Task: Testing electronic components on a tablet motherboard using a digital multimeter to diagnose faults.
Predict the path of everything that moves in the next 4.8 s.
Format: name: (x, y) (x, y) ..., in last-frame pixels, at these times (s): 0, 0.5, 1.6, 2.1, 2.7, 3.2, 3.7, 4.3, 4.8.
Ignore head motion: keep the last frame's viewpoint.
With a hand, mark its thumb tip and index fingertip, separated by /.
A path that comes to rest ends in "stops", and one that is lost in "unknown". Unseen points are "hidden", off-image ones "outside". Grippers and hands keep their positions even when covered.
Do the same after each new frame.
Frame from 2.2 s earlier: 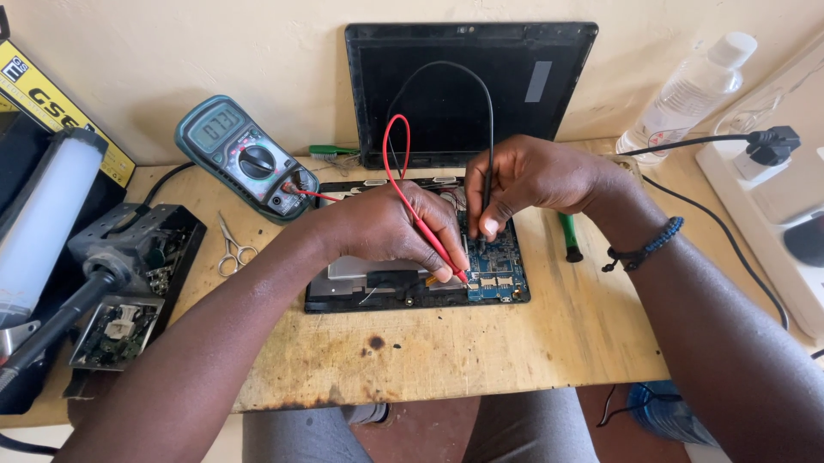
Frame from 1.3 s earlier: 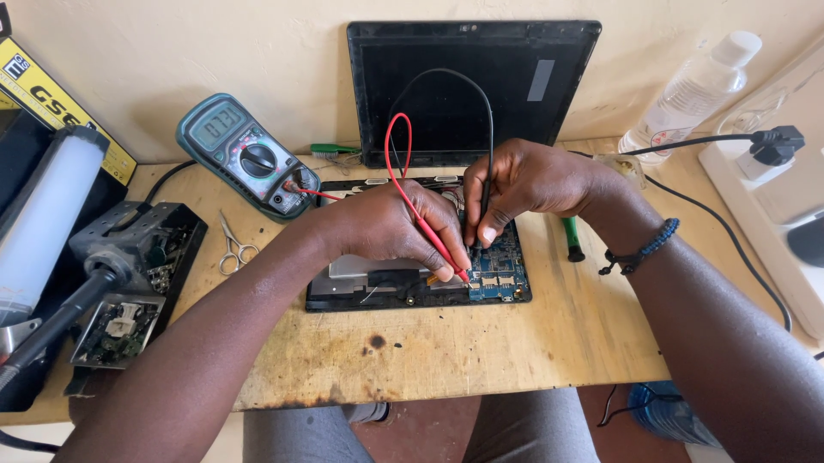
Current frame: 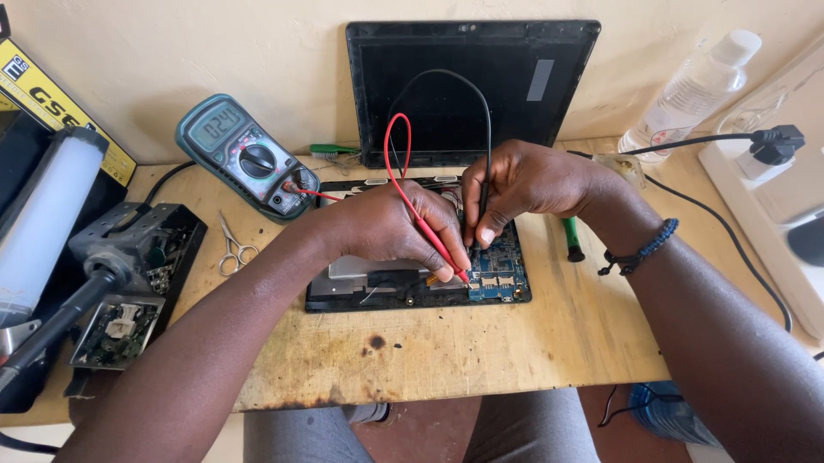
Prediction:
black multimeter probe: (483, 203) (481, 204) (481, 205) (479, 205) (477, 198) (478, 172) (488, 163) (481, 175) (480, 178)
right hand: (477, 250)/(461, 226) (475, 250)/(461, 224) (474, 249)/(460, 226) (475, 247)/(462, 223) (474, 236)/(460, 214) (467, 196)/(461, 175) (475, 188)/(472, 164) (470, 215)/(467, 189) (466, 218)/(464, 191)

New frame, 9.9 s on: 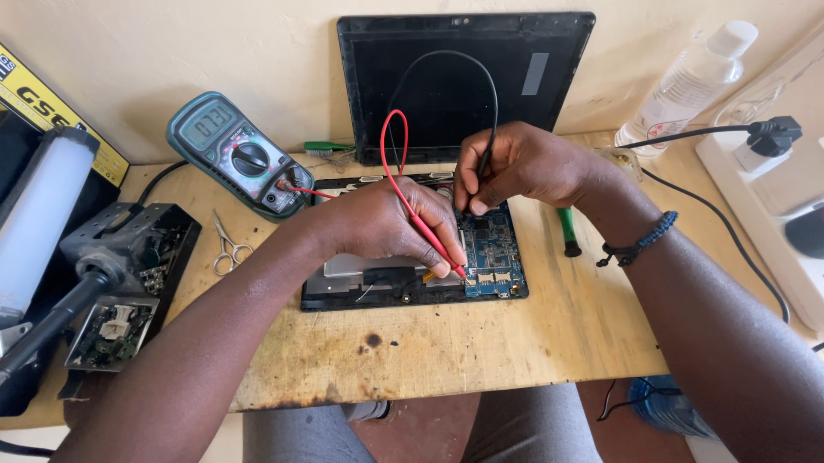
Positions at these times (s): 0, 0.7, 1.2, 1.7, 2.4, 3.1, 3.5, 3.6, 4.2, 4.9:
black multimeter probe: (482, 172) (481, 172) (480, 169) (482, 158) (491, 156) (481, 171) stops
right hand: (467, 221)/(464, 196) (466, 220)/(465, 195) (465, 215)/(464, 190) (468, 189)/(467, 162) (475, 191)/(473, 164) (468, 214)/(463, 188) stops

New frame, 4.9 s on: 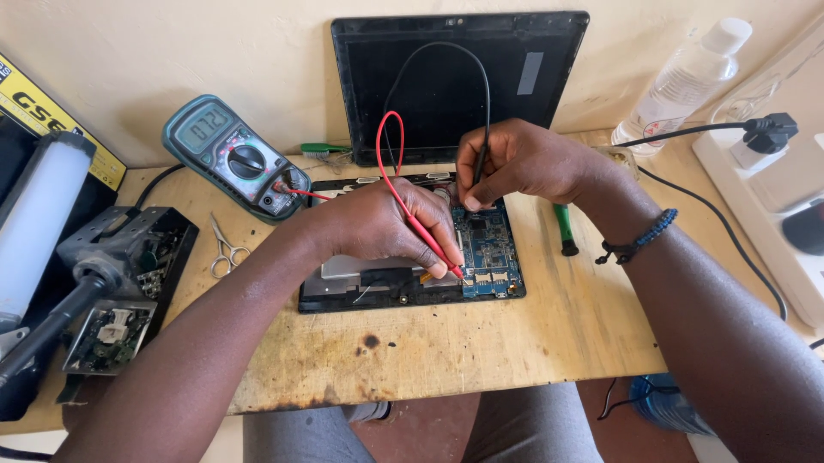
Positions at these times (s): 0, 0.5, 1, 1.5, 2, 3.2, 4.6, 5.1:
red multimeter probe: (435, 246) (435, 247) (435, 247) (431, 248) (429, 244) (429, 249) (438, 243) (443, 215)
black multimeter probe: (478, 171) (478, 171) (477, 172) (475, 173) (474, 171) (474, 172) (476, 160) (489, 140)
left hand: (448, 280)/(466, 259) (446, 280)/(463, 260) (446, 280)/(464, 260) (441, 281)/(457, 260) (440, 279)/(455, 261) (440, 284)/(457, 265) (448, 276)/(465, 257) (451, 244)/(469, 232)
right hand: (465, 217)/(461, 192) (466, 218)/(462, 191) (465, 217)/(460, 191) (463, 215)/(458, 193) (463, 215)/(457, 192) (464, 215)/(458, 193) (461, 194)/(454, 167) (473, 174)/(462, 144)

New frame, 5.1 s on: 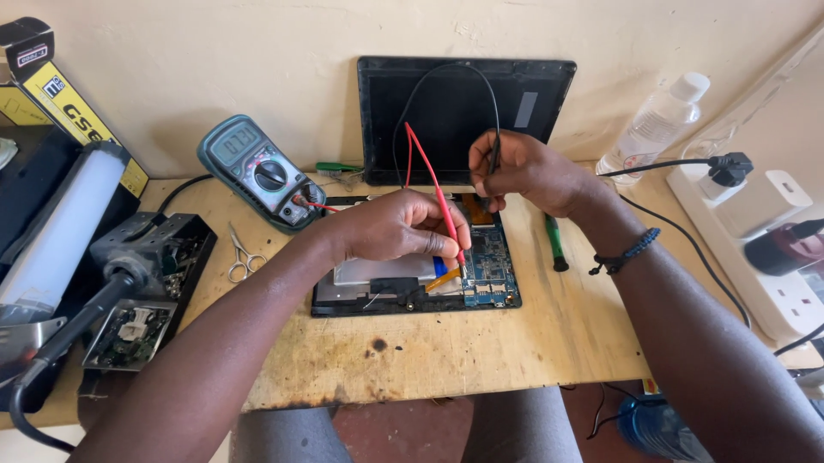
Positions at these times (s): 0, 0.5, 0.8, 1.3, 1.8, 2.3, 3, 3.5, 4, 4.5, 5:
red multimeter probe: (452, 228) (446, 176) (454, 177) (448, 173) (500, 146) (480, 183) (478, 182) (477, 184) (478, 187) (479, 195) (478, 196)
black multimeter probe: (492, 165) (471, 176) (460, 202) (447, 205) (442, 207) (447, 224) (455, 236) (452, 250) stops
left hand: (459, 254)/(475, 244) (462, 191)/(469, 177) (465, 182)/(473, 175) (457, 184)/(462, 176) (454, 226)/(452, 193) (441, 216)/(416, 184) (459, 251)/(464, 229) (458, 269)/(466, 250) stops
right hand: (477, 194)/(467, 168) (471, 199)/(461, 183) (468, 222)/(451, 210) (455, 206)/(442, 174) (485, 176)/(476, 167) (474, 213)/(462, 193) (471, 213)/(457, 190) (471, 212)/(457, 193) (471, 217)/(456, 195) (472, 224)/(461, 203) (471, 227)/(460, 206)

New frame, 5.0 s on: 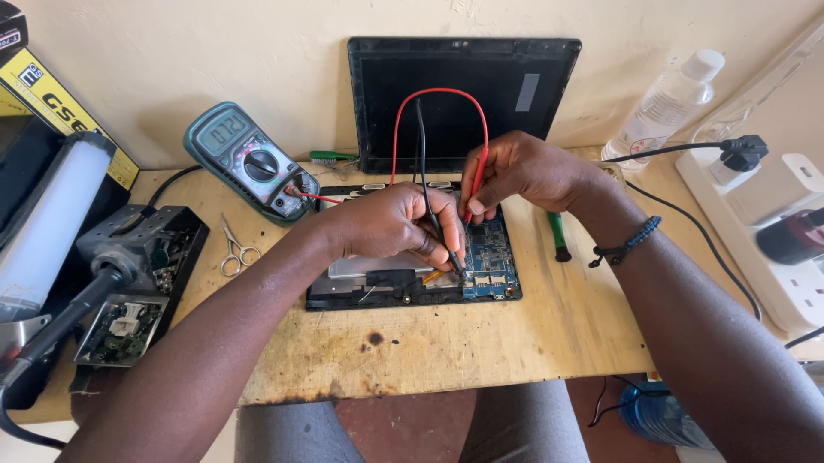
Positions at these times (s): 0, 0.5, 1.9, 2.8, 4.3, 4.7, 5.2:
red multimeter probe: (476, 184) (476, 185) (475, 183) (476, 160) (475, 177) (476, 175) (480, 172)
right hand: (469, 217)/(458, 194) (470, 219)/(461, 197) (468, 218)/(456, 193) (468, 183)/(458, 166) (464, 211)/(452, 185) (464, 204)/(455, 182) (468, 200)/(461, 183)

